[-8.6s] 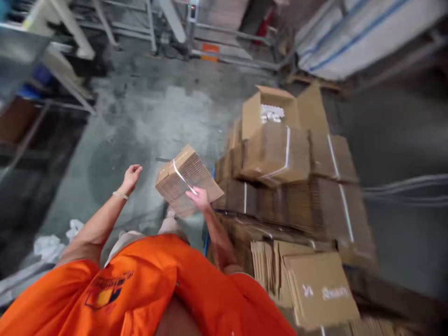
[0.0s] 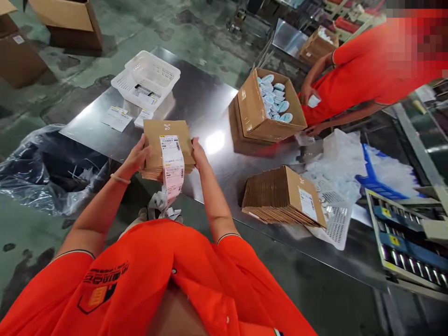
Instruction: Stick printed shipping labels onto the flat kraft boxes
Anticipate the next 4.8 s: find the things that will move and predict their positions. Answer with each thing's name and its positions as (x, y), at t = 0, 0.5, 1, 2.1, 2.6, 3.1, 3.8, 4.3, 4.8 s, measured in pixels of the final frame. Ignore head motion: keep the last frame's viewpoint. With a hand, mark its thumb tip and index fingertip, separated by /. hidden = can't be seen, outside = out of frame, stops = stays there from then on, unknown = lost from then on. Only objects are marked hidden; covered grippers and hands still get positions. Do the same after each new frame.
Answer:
strip of printed shipping labels: (173, 170) (166, 169) (168, 180) (176, 172) (176, 177) (144, 213) (157, 183) (151, 199) (158, 200)
flat kraft box: (167, 144) (166, 145) (166, 145) (166, 145) (166, 145) (166, 145) (191, 146) (219, 184) (219, 184)
left hand: (153, 146)/(150, 133) (154, 176)/(144, 175) (166, 183)/(165, 180) (174, 174)/(157, 175) (175, 170)/(167, 172) (138, 205)/(130, 210) (163, 169)/(161, 164) (141, 190)/(136, 182) (158, 198)/(150, 182)
right hand: (196, 136)/(184, 138) (174, 136)/(172, 133) (161, 151)/(156, 143) (159, 153)/(154, 141) (159, 153)/(154, 141) (154, 150)/(154, 131) (212, 150)/(211, 150) (157, 206)/(149, 188) (154, 188)/(155, 185)

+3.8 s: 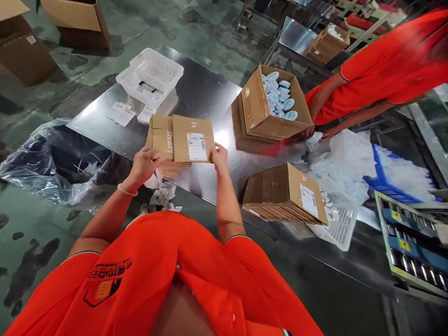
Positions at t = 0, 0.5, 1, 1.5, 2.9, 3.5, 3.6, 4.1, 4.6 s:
strip of printed shipping labels: (158, 175) (151, 188) (158, 191) (171, 181) (168, 184) (157, 191) (157, 189) (164, 180) (163, 179)
flat kraft box: (193, 140) (218, 175) (218, 175) (218, 175) (218, 175) hidden hidden hidden hidden
flat kraft box: (163, 139) (163, 139) (163, 139) (163, 139) (225, 152) (215, 169) stops
left hand: (164, 160)/(162, 155) (141, 175)/(137, 168) (158, 187)/(151, 173) (178, 186)/(173, 180) (158, 169)/(158, 167) unknown
right hand: (213, 143)/(212, 144) (156, 195)/(150, 177) (155, 178)/(155, 176) (180, 161)/(179, 164) (235, 159)/(235, 160) (156, 182)/(157, 174) (155, 180)/(155, 173) (173, 172)/(167, 173) (162, 171)/(161, 166)

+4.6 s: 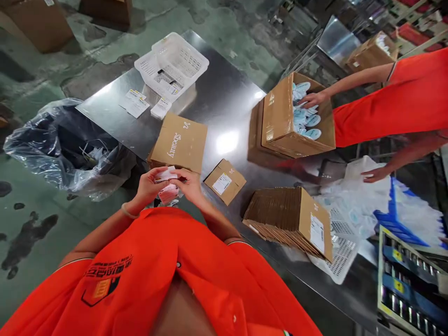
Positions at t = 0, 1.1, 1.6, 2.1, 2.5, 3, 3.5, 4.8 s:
strip of printed shipping labels: (167, 184) (150, 187) (162, 184) (154, 186) (161, 195) (174, 176) hidden (161, 196)
flat kraft box: (180, 143) (180, 143) (214, 149) (229, 186) (229, 186) (229, 186) (229, 186) hidden
left hand: (173, 182)/(168, 170) (148, 179)/(150, 176) (165, 174)/(165, 170) (149, 170)/(144, 164) (164, 194)/(161, 180) (177, 194)/(174, 187) unknown
right hand: (168, 178)/(168, 172) (163, 147)/(171, 131) (232, 162)/(229, 159) (159, 194)/(158, 192) (160, 186)/(161, 183) (187, 154)/(184, 154) (170, 145)/(176, 129) (161, 187)/(163, 182)

